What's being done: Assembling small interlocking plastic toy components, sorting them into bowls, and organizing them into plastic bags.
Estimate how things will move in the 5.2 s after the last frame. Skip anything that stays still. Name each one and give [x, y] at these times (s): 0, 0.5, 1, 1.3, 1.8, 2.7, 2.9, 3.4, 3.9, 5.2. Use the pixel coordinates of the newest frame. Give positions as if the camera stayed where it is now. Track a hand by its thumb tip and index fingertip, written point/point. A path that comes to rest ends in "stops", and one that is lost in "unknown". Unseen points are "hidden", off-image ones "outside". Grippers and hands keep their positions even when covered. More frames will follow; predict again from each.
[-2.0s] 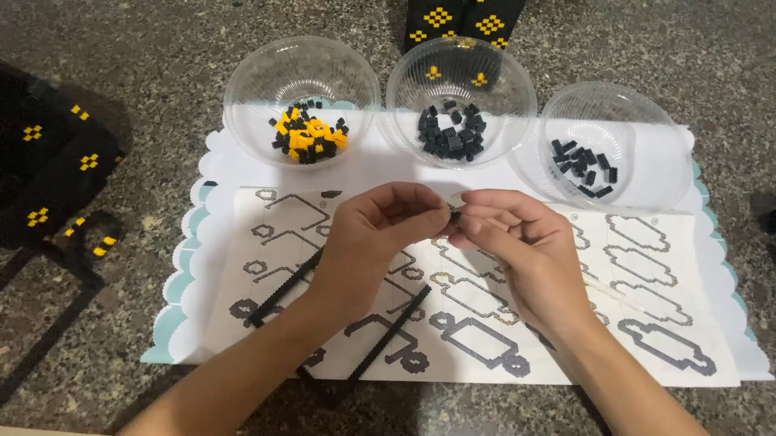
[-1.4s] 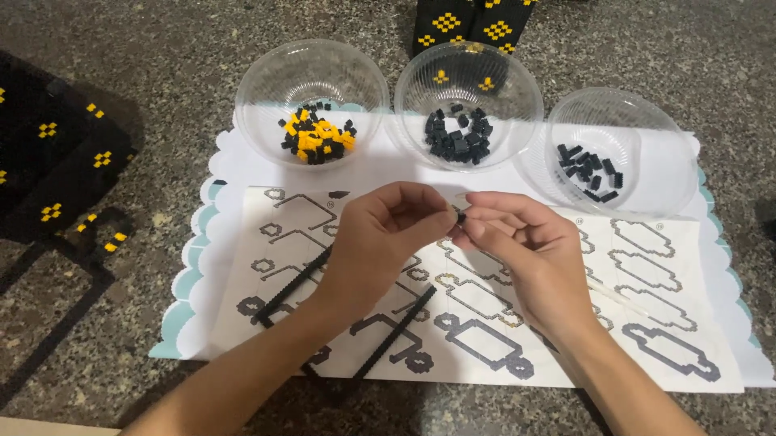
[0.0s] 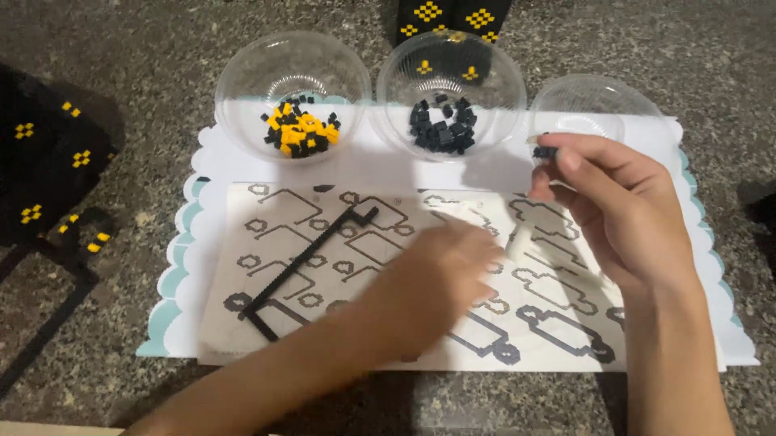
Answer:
white plastic mini hammer: [548, 258] [548, 258] [548, 258] [548, 258] [522, 276] [505, 241] [507, 242] [501, 246] stops
small black brick piece: [544, 151] [497, 195] [446, 238] [450, 239] [445, 235] [441, 237] [442, 236] hidden hidden [437, 238]
left hand: [491, 288]/[501, 264] [510, 293]/[512, 274] [436, 239]/[440, 216] [437, 237]/[438, 235] [431, 237]/[443, 220] [401, 230]/[425, 240] [389, 235]/[425, 240] [400, 234]/[428, 240] [409, 233]/[429, 240] [402, 233]/[422, 240]
right hand: [561, 157]/[544, 143] [517, 201]/[494, 205] [464, 253]/[453, 228] [522, 279]/[514, 225] [581, 316]/[564, 290] [552, 279]/[535, 261] [555, 279]/[543, 255] [549, 296]/[537, 256] [554, 326]/[537, 259] [549, 312]/[541, 261]

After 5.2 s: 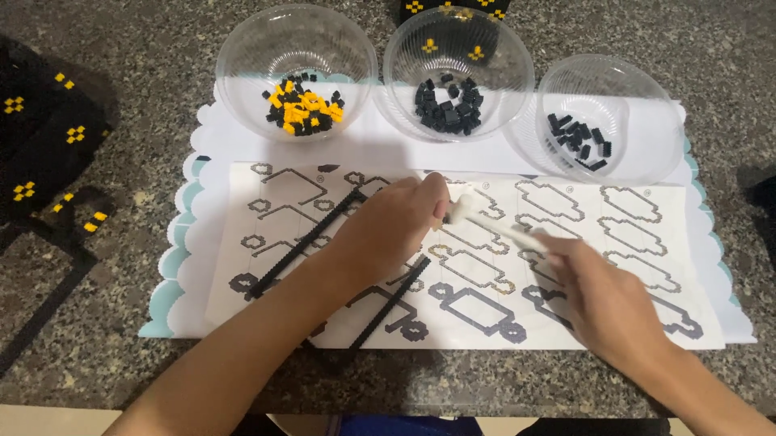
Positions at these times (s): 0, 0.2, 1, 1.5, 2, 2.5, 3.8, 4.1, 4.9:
white plastic mini hammer: [504, 230] [534, 219] [554, 240] stops
black U-shaped brick frame: [302, 245] [302, 245] [303, 347] [322, 359] [341, 365] [346, 370] [201, 223] [158, 237] [158, 237]
small black brick piece: [446, 219] [445, 222] [443, 218] [441, 215] [450, 209] [455, 217] [528, 149] [524, 149] [515, 156]
left hand: [411, 215]/[432, 221] [429, 213]/[427, 217] [374, 216]/[378, 184] [433, 229]/[436, 190] [435, 214]/[421, 188] [446, 224]/[432, 197] [414, 225]/[428, 188] [416, 250]/[441, 206] [398, 237]/[411, 202]
right hand: [554, 293]/[547, 243] [585, 260]/[582, 241] [422, 221]/[412, 203] [459, 214]/[448, 199] [459, 215]/[444, 218] [461, 219]/[457, 212] [539, 150]/[531, 142] [535, 155]/[527, 141] [529, 161]/[519, 147]

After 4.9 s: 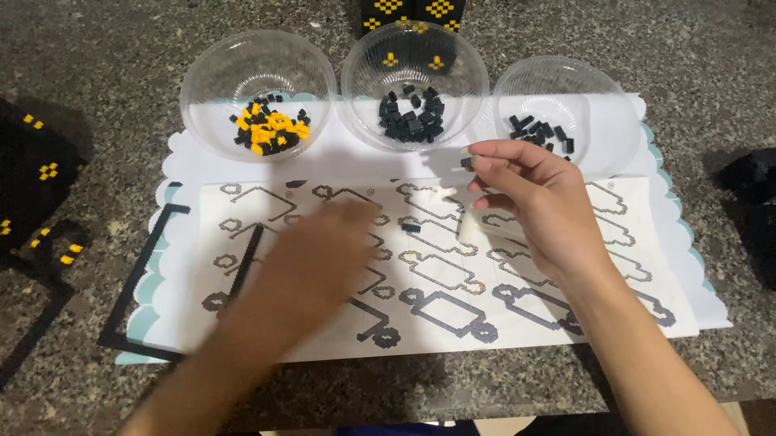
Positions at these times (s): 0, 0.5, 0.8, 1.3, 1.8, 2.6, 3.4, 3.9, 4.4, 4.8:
white plastic mini hammer: [500, 235] [500, 235] [500, 235] [500, 235] [500, 235] [500, 235] [505, 244] [508, 250] [490, 217] [459, 215]
small black brick piece: [467, 162] [442, 180] [423, 194] [406, 206] [405, 209] [407, 210] [410, 208] [404, 225] stops
small black brick piece: [411, 226] [406, 219] [385, 188] [400, 203] [401, 207] hidden hidden hidden hidden hidden
left hand: [364, 249]/[375, 214] [397, 222]/[412, 196] [383, 199]/[386, 179] [389, 207]/[390, 192] [391, 210]/[389, 191] [394, 210]/[392, 193] [396, 212]/[395, 186] [392, 230]/[386, 210] [389, 229]/[382, 215] [385, 222]/[382, 214]
right hand: [479, 167]/[470, 154] [452, 187]/[441, 173] [432, 204]/[423, 183] [419, 213]/[412, 195] [420, 216]/[412, 197] [422, 218]/[412, 199] [425, 216]/[415, 198] [523, 270]/[514, 219] [554, 255]/[527, 231] [525, 233]/[494, 232]

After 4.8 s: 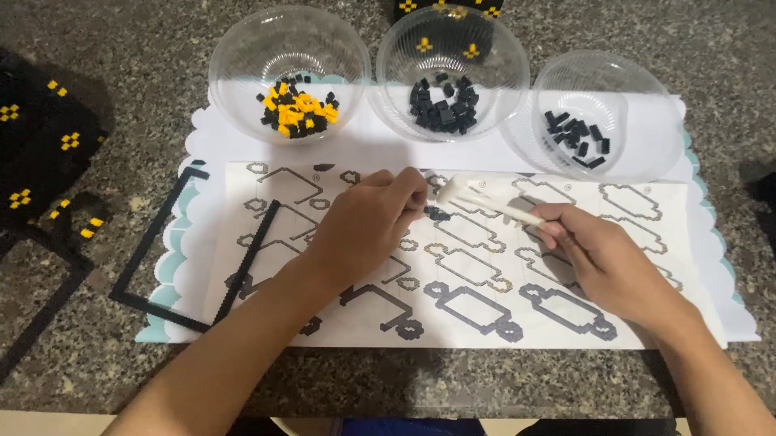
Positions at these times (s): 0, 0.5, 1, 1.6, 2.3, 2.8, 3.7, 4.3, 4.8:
right hand: [560, 230]/[525, 227] [559, 232]/[532, 214] [556, 235]/[523, 223] [560, 235]/[527, 217] [546, 236]/[516, 216] [563, 228]/[540, 212] [554, 232]/[528, 226] [564, 228]/[539, 207] [568, 227]/[543, 206]

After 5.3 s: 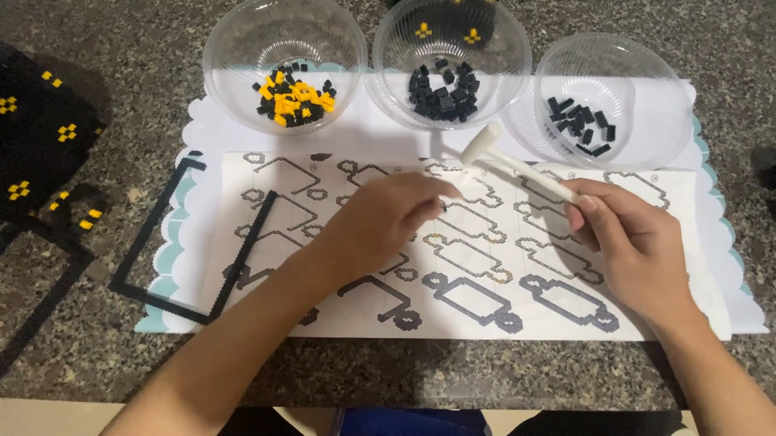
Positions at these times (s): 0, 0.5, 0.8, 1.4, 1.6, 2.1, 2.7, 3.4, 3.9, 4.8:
white plastic mini hammer: [527, 173] [500, 201] [501, 200] [502, 203] [502, 201] [494, 204] [503, 201] [504, 203] [500, 204] [521, 176]
small black brick piece: [441, 206] [432, 206] [436, 207] [437, 202] [436, 202] [438, 204] [440, 204] [439, 204] [439, 204] [440, 189]
left hand: [436, 204]/[456, 196] [428, 199]/[433, 185] [421, 201]/[432, 201] [416, 201]/[424, 185] [415, 207]/[423, 182] [421, 201]/[417, 184] [424, 204]/[420, 189] [422, 203]/[420, 190] [422, 203]/[418, 189] [418, 187]/[418, 191]
right hand: [590, 195]/[574, 228] [563, 220]/[537, 204] [556, 224]/[527, 205] [563, 220]/[534, 207] [561, 218]/[537, 216] [557, 225]/[529, 208] [570, 226]/[541, 206] [571, 222]/[542, 206] [571, 225]/[538, 210] [582, 206]/[558, 207]

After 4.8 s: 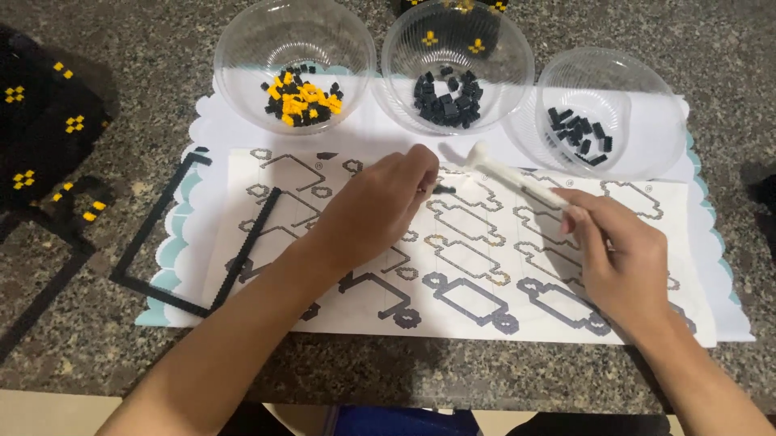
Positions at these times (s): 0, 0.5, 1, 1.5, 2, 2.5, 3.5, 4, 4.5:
white plastic mini hammer: [521, 180] [513, 225] [513, 225] hidden hidden hidden hidden hidden hidden
small black brick piece: [444, 190] [424, 157] [437, 187] [449, 213] [454, 212] [447, 221] [450, 212] [456, 219] [447, 214]
left hand: [423, 188]/[423, 191] [409, 165]/[399, 148] [439, 200]/[417, 168] [441, 212]/[430, 191] [446, 216]/[430, 187] [442, 229]/[436, 198] [432, 216]/[437, 184] [443, 214]/[444, 203] [441, 221]/[444, 181]
right hand: [580, 211]/[556, 211] [562, 209]/[548, 196] [482, 222]/[469, 194] [467, 231]/[455, 225] [468, 226]/[454, 230] [465, 235]/[451, 237] [472, 222]/[458, 237] [475, 218]/[459, 235] [459, 243]/[452, 210]

